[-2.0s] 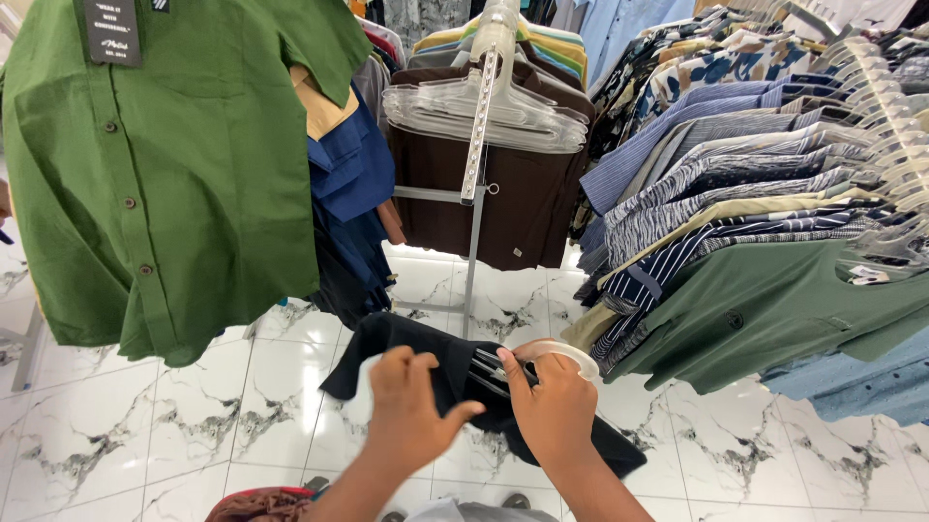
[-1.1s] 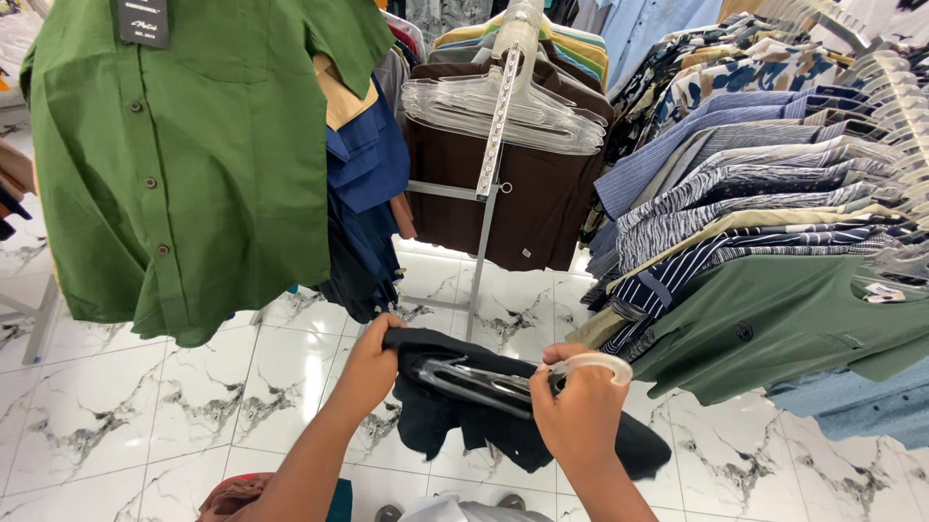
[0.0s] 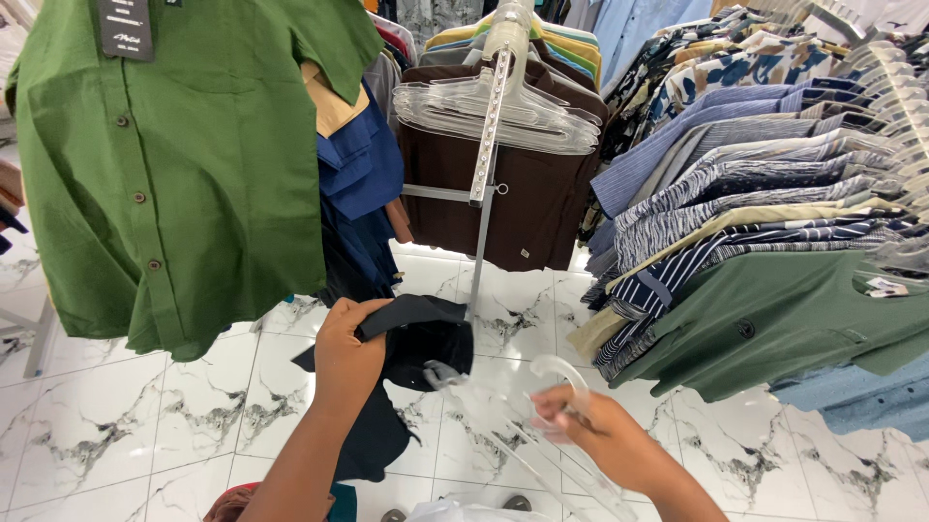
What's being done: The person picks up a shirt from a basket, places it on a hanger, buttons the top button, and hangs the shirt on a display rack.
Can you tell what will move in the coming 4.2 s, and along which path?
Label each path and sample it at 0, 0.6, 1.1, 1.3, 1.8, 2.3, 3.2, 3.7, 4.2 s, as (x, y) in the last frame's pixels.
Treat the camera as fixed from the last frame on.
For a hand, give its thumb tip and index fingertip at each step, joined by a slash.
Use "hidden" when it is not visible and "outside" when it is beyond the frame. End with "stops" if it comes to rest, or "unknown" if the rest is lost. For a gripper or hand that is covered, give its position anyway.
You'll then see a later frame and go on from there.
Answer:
black button-up shirt: (399, 362) (422, 375) (421, 408) (374, 394) (425, 383) (422, 389) (462, 373) (458, 379) (446, 374)
clear plastic hanger: (530, 421) (558, 393) (521, 411) (502, 409) (507, 412) (528, 414) (487, 408) (526, 410) (525, 360)
left hand: (381, 328)/(395, 302) (386, 330)/(406, 297) (411, 356)/(418, 312) (456, 394)/(467, 334) (422, 349)/(432, 310) (390, 321)/(404, 300) (449, 384)/(459, 332) (493, 404)/(468, 343) (457, 347)/(416, 350)
right hand: (556, 410)/(535, 403) (599, 390)/(576, 387) (555, 399)/(534, 397) (532, 393)/(515, 387) (542, 397)/(522, 398) (584, 402)/(562, 398) (512, 408)/(493, 403) (561, 405)/(544, 396) (642, 363)/(624, 355)

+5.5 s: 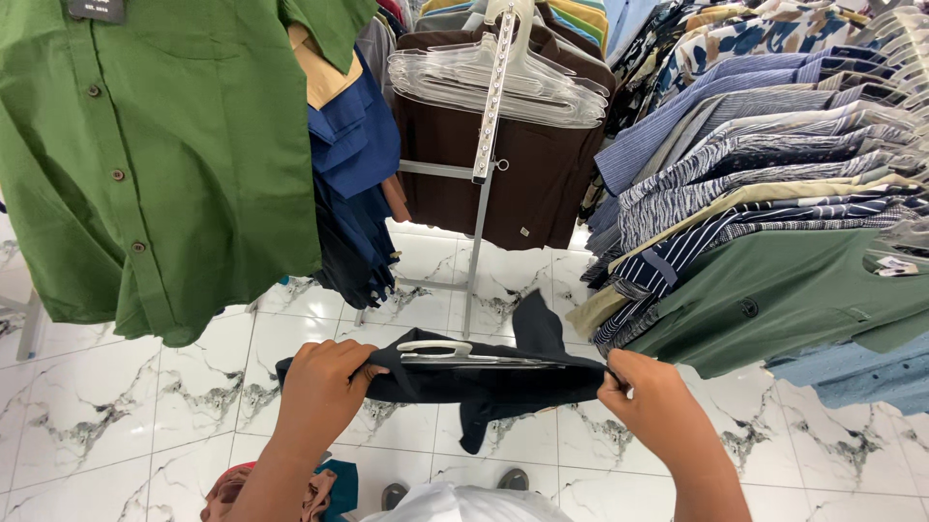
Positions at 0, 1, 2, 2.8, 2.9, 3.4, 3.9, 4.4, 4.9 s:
black button-up shirt: (472, 384) (481, 400) (493, 430) (514, 383) (521, 377) (492, 438) (500, 423) (468, 306) (463, 272)
clear plastic hanger: (464, 357) (489, 374) (498, 394) (502, 337) (512, 318) (491, 485) (519, 351) (479, 221) (474, 226)
left hand: (379, 363)/(374, 365) (384, 370)/(419, 371) (468, 402)/(458, 401) (411, 335)/(401, 330) (423, 311)/(411, 311) (424, 487)/(413, 468) (436, 356)/(445, 347) (390, 248)/(390, 231) (388, 245)/(386, 233)
right hand: (612, 381)/(632, 391) (573, 385)/(547, 381) (557, 409)/(548, 387) (593, 355)/(580, 349) (606, 338)/(598, 337) outside (590, 398)/(601, 405) (558, 257)/(561, 246) (553, 272)/(566, 263)

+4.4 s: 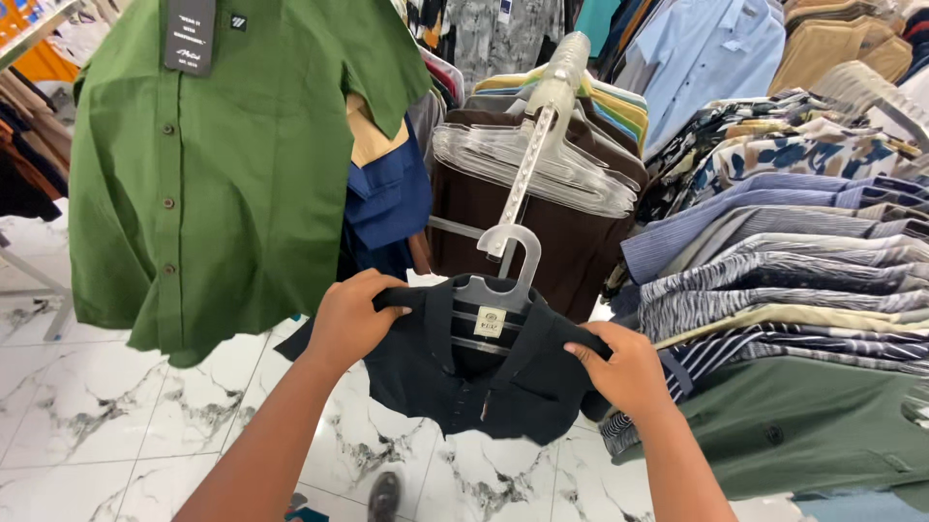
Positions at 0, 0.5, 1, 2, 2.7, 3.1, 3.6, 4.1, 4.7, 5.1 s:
black button-up shirt: (472, 377) (474, 338) (482, 359) (479, 355) (479, 377) (487, 375) (466, 372) stops
left hand: (406, 306)/(409, 289) (406, 298)/(406, 286) (297, 353)/(303, 344) (459, 374)/(465, 368) (479, 407)/(480, 417) (481, 427)/(485, 433) (468, 423)/(470, 424) (459, 416)/(461, 417) (471, 428)/(473, 419) (461, 419)/(469, 424)
right hand: (570, 343)/(575, 332) (565, 354)/(580, 347) (641, 432)/(638, 439) (478, 383)/(487, 376) (505, 419)/(499, 429) (512, 429)/(508, 438) (490, 428)/(485, 443) (475, 425)/(468, 431) (474, 427)/(476, 434) (472, 426)/(470, 430)

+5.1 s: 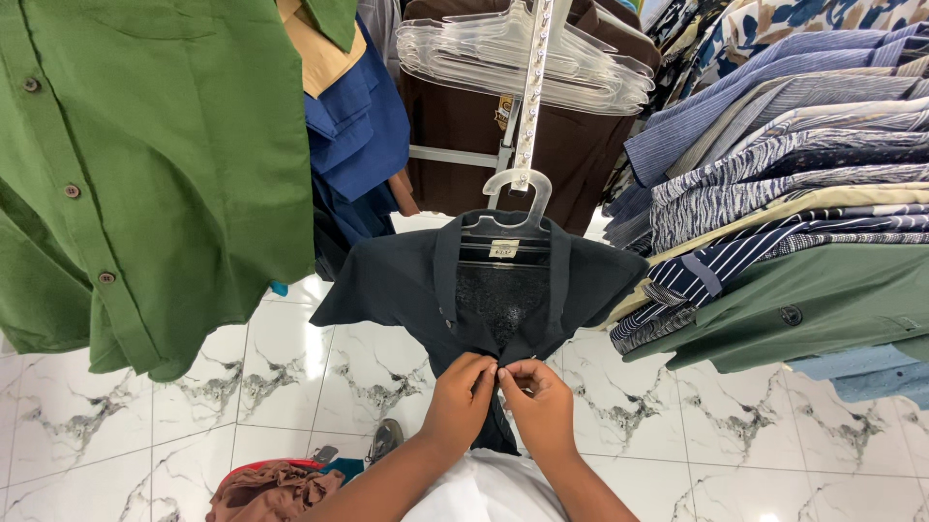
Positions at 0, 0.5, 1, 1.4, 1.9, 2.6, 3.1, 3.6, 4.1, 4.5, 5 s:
left hand: (492, 368)/(499, 370) (480, 364)/(488, 372) (477, 370)/(482, 378) (463, 338)/(460, 327) (495, 356)/(487, 355) (491, 353)/(494, 352) (490, 358)/(495, 353) (495, 365)/(505, 357) (496, 361)/(498, 376) stops
right hand: (503, 373)/(501, 377) (499, 369)/(505, 379) (523, 353)/(527, 352) (512, 361)/(512, 373) (513, 359)/(507, 367) (513, 362)/(507, 375) (512, 364)/(502, 373) (503, 361)/(508, 369) (507, 362)/(514, 374) (510, 361)/(507, 369) (510, 359)/(514, 372)

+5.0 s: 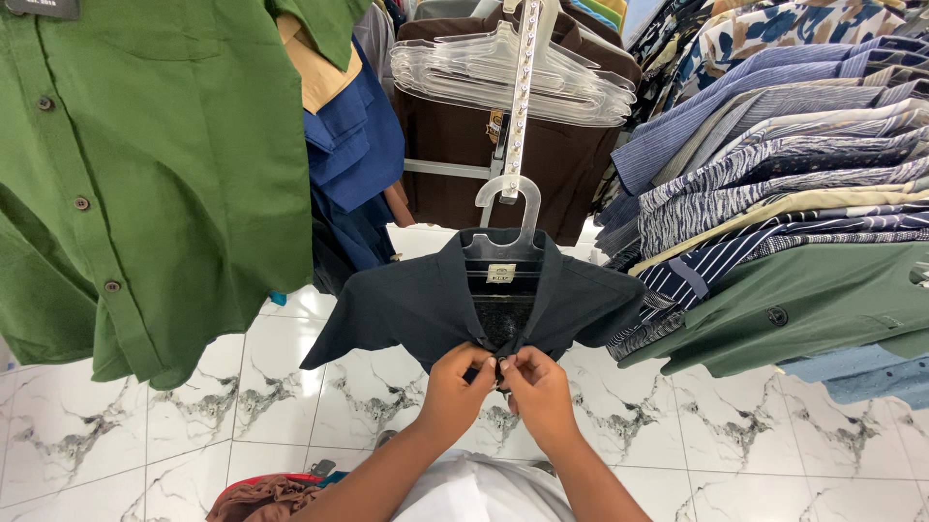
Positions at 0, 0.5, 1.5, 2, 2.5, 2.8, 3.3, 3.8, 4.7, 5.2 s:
black button-up shirt: (488, 312) (484, 310) (485, 303) (485, 307) (481, 310) (484, 308) (485, 299) stops
left hand: (491, 362)/(492, 376) (487, 363)/(487, 370) (468, 321)/(471, 319) (468, 312)/(470, 317) (498, 333)/(500, 338) (507, 331)/(507, 342) (507, 324)/(512, 323) (513, 327)/(511, 317) (499, 310)/(507, 308) (493, 306)/(506, 316)
right hand: (504, 362)/(508, 374) (502, 353)/(520, 343) (503, 357)/(502, 358) (494, 358)/(494, 362) (514, 343)/(507, 344) (517, 338)/(510, 338) (520, 324)/(520, 326) (518, 315)/(516, 319) (512, 313)/(505, 321) (517, 315)/(512, 318)

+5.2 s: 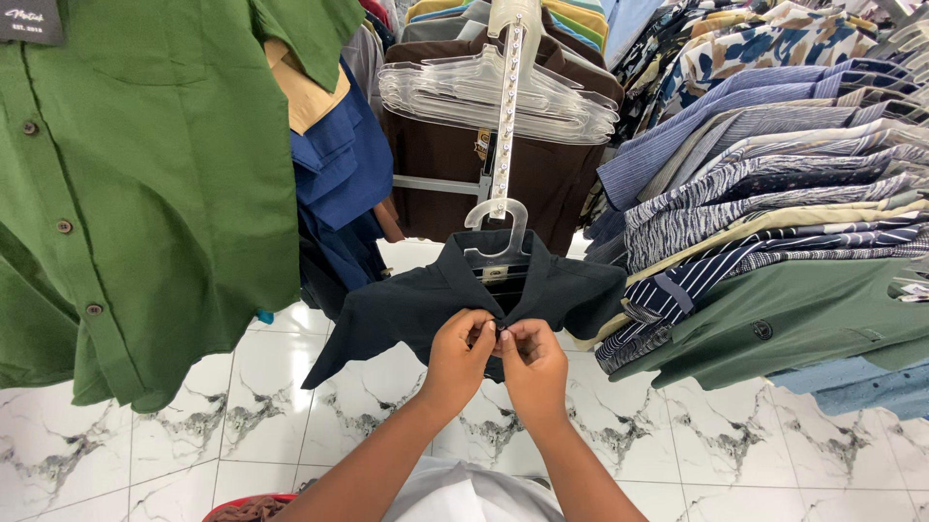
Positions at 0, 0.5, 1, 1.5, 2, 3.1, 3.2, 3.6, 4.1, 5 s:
black button-up shirt: (479, 307) (481, 305) (478, 312) (477, 314) (472, 300) (465, 324) (465, 324) (461, 314) (476, 338) (483, 378)
clear plastic hanger: (495, 257) (495, 257) (495, 257) (495, 257) (487, 237) (490, 253) stops
left hand: (485, 322)/(498, 332) (493, 320)/(494, 332) (485, 322)/(495, 337) (465, 327)/(476, 338) (422, 236)/(412, 226) (288, 350)/(287, 357) (350, 342)/(354, 355) (365, 334)/(370, 308) (372, 359)/(368, 366) (393, 478)/(394, 481)
right hand: (509, 331)/(504, 333) (497, 333)/(496, 331) (505, 330)/(494, 340) (518, 331)/(517, 327) (560, 281)/(567, 260) (653, 382)/(662, 382) (585, 376)/(586, 373) (538, 321)/(563, 310) (588, 369)/(582, 386) (590, 459)/(587, 462)

